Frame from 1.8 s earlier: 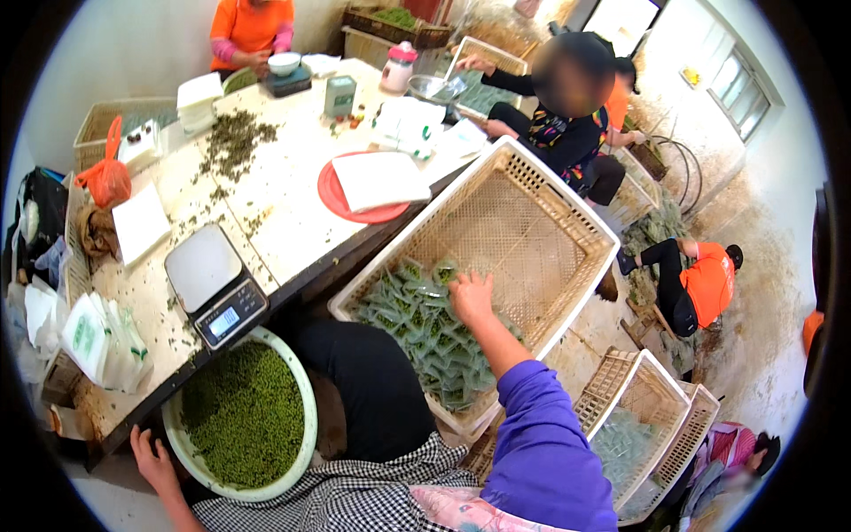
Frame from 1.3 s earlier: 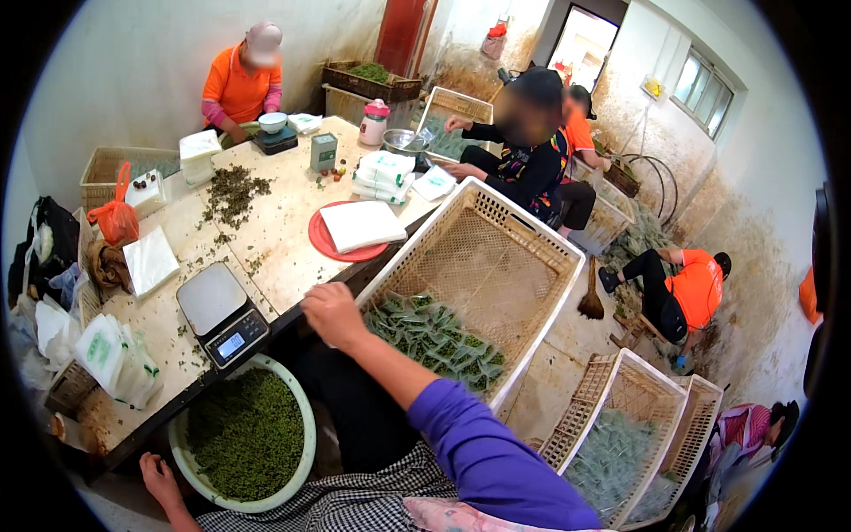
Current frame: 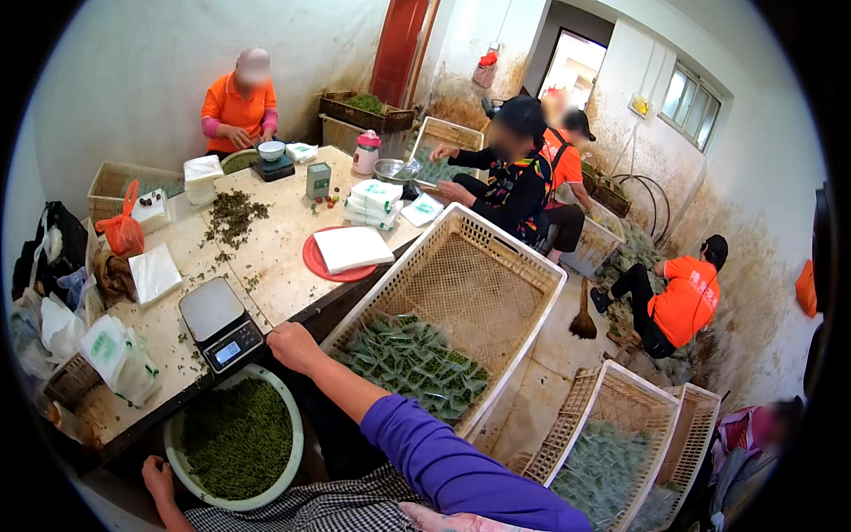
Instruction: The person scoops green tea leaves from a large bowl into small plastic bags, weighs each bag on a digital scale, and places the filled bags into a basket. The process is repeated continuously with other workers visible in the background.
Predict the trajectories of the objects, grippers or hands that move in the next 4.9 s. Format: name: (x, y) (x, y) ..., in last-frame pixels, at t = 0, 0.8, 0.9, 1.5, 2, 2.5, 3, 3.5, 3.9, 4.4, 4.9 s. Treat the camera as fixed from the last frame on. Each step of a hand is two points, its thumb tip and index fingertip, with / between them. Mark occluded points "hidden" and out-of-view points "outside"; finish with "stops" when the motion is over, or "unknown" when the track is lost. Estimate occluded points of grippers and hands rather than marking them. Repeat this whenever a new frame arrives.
left hand: (164, 468)/(160, 466) (167, 467)/(161, 461) (168, 467)/(162, 461) (166, 468)/(160, 461) (165, 468)/(159, 461) (166, 467)/(159, 462) (166, 468)/(159, 463) (169, 468)/(162, 462) (175, 472)/(168, 467) (126, 384)/(116, 371) (126, 372)/(121, 374)
right hand: (274, 346)/(277, 346) (267, 347)/(271, 349) (264, 348)/(268, 350) (262, 349)/(266, 350) (261, 349)/(265, 350) (262, 350)/(265, 351) (262, 350)/(265, 351) (266, 350)/(270, 351) (278, 343)/(275, 343) (192, 361)/(186, 356) (134, 361)/(132, 330)

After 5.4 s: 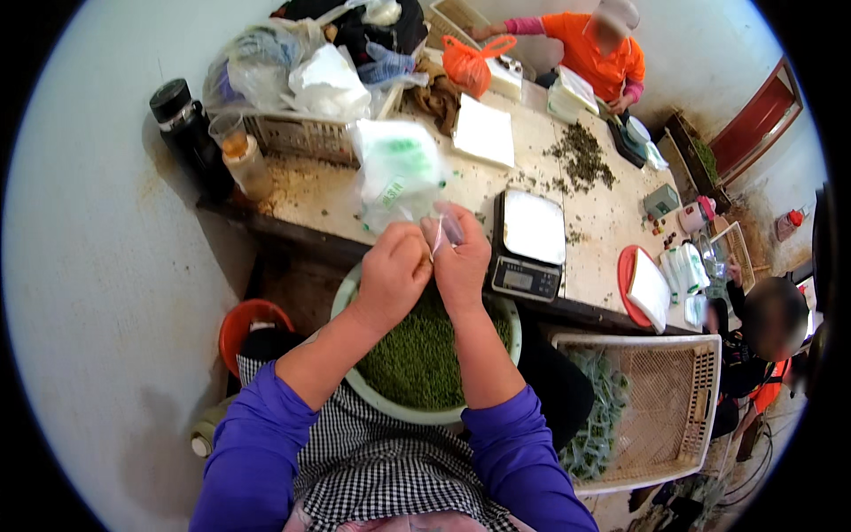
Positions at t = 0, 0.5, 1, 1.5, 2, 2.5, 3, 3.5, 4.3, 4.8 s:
small clear plastic bag: (406, 206) (408, 373) (363, 314) (375, 317) (379, 319) (428, 345) (423, 351) stops
handful of green tea leaves: hidden hidden hidden hidden (438, 320) (478, 318) (433, 331) (423, 342) (417, 349) (422, 351)
left hand: (421, 255)/(420, 255) (386, 394)/(391, 386) (360, 331)/(354, 330) (366, 332)/(361, 327) (371, 333)/(366, 328) (415, 362)/(415, 352) (411, 375)/(411, 363) (409, 375)/(409, 368) (408, 371)/(408, 367) (414, 374)/(416, 372)
right hand: (426, 224)/(437, 211) (421, 379)/(415, 373) (399, 343)/(397, 328) (436, 316)/(450, 295) (430, 333)/(433, 320) (474, 324)/(483, 298) (449, 344)/(469, 318) (424, 355)/(443, 314) (428, 369)/(430, 344) (436, 354)/(439, 339)

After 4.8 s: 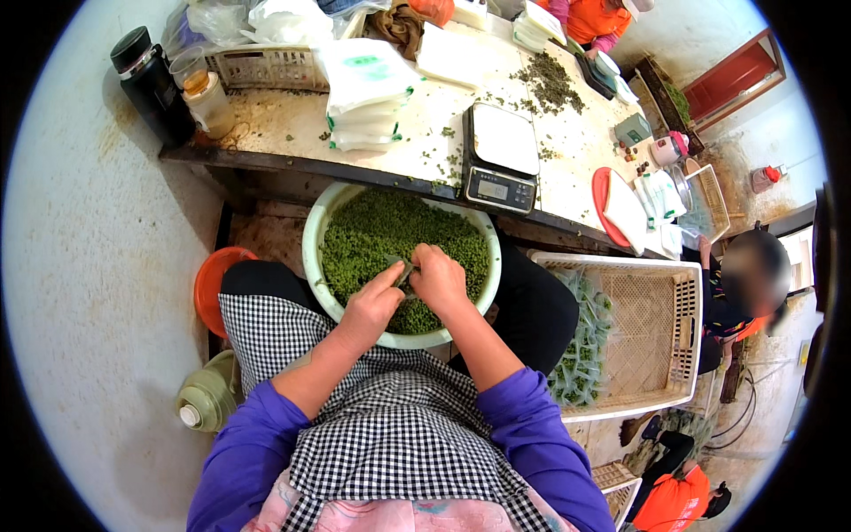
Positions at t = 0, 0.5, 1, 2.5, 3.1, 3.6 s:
small clear plastic bag: (402, 273) (414, 272) (506, 135) stops
handful of green tea leaves: (400, 271) (411, 272) (506, 136) stops
left hand: (394, 297)/(396, 292) (394, 291)/(395, 276) (395, 254)/(392, 247) (494, 156)/(504, 149) (414, 225)/(408, 211) (418, 228)/(415, 224)
right hand: (415, 274)/(417, 258) (430, 270)/(429, 263) (514, 167)/(519, 162) (480, 246)/(477, 238) (497, 240)/(495, 233) (502, 238)/(499, 232)

